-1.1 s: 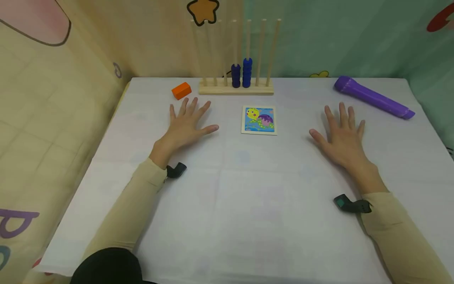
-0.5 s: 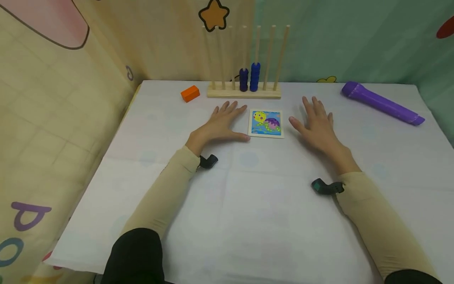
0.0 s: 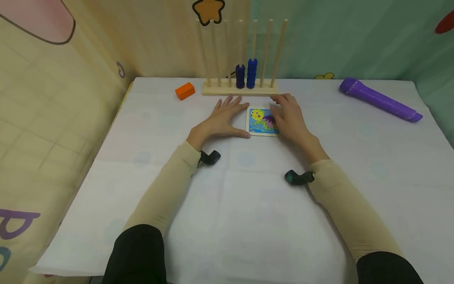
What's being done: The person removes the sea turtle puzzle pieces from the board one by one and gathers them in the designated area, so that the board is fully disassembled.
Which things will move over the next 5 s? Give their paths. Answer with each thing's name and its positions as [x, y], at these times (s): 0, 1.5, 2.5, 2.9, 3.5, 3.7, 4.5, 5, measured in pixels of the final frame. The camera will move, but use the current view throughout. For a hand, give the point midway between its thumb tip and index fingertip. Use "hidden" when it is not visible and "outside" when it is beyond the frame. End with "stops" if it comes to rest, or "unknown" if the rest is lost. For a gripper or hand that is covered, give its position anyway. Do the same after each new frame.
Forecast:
right hand: [271, 101] [247, 112] [246, 111] stops

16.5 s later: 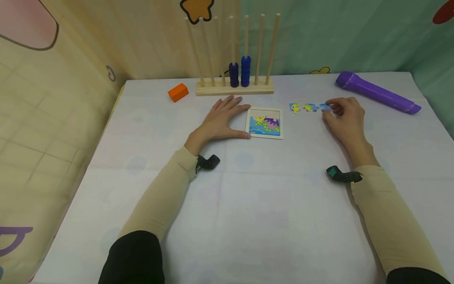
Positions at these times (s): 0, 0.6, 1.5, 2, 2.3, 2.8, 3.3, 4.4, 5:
blue puzzle piece with turtle flipper: [255, 122] [255, 122] [255, 122] [256, 121] [256, 122] [256, 120] [256, 122] [260, 120] [297, 119]
right hand: [328, 106] [329, 101] [256, 116] [251, 121] [252, 122] [254, 121] [254, 121] [263, 113] [301, 113]

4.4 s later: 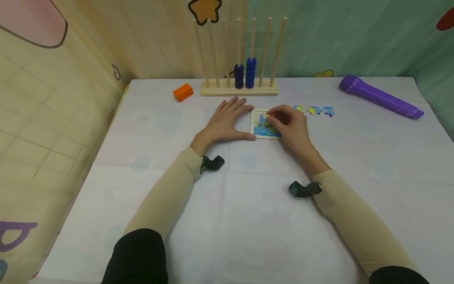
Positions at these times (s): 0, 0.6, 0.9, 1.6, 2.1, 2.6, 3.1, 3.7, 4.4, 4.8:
blue puzzle piece with turtle flipper: [265, 121] [301, 122] stops
yellow, green and purple puzzle center piece: [269, 124] [269, 124] [269, 124] [269, 124] [269, 124] [269, 124] [270, 121] [270, 120] [274, 120] [285, 116]
right hand: [267, 115] [305, 115] [305, 116] [305, 117] [282, 119] [267, 120] [265, 121] [266, 118] [275, 111] [289, 107]

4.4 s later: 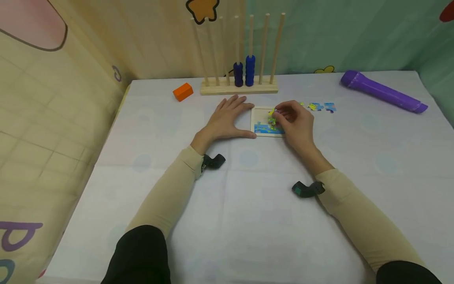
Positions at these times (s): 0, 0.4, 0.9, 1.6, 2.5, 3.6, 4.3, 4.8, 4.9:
yellow, green and purple puzzle center piece: [273, 118] [285, 113] [316, 118] stops
right hand: [275, 109] [289, 104] [322, 105] [322, 111] [282, 113] [274, 121] [275, 119] stops

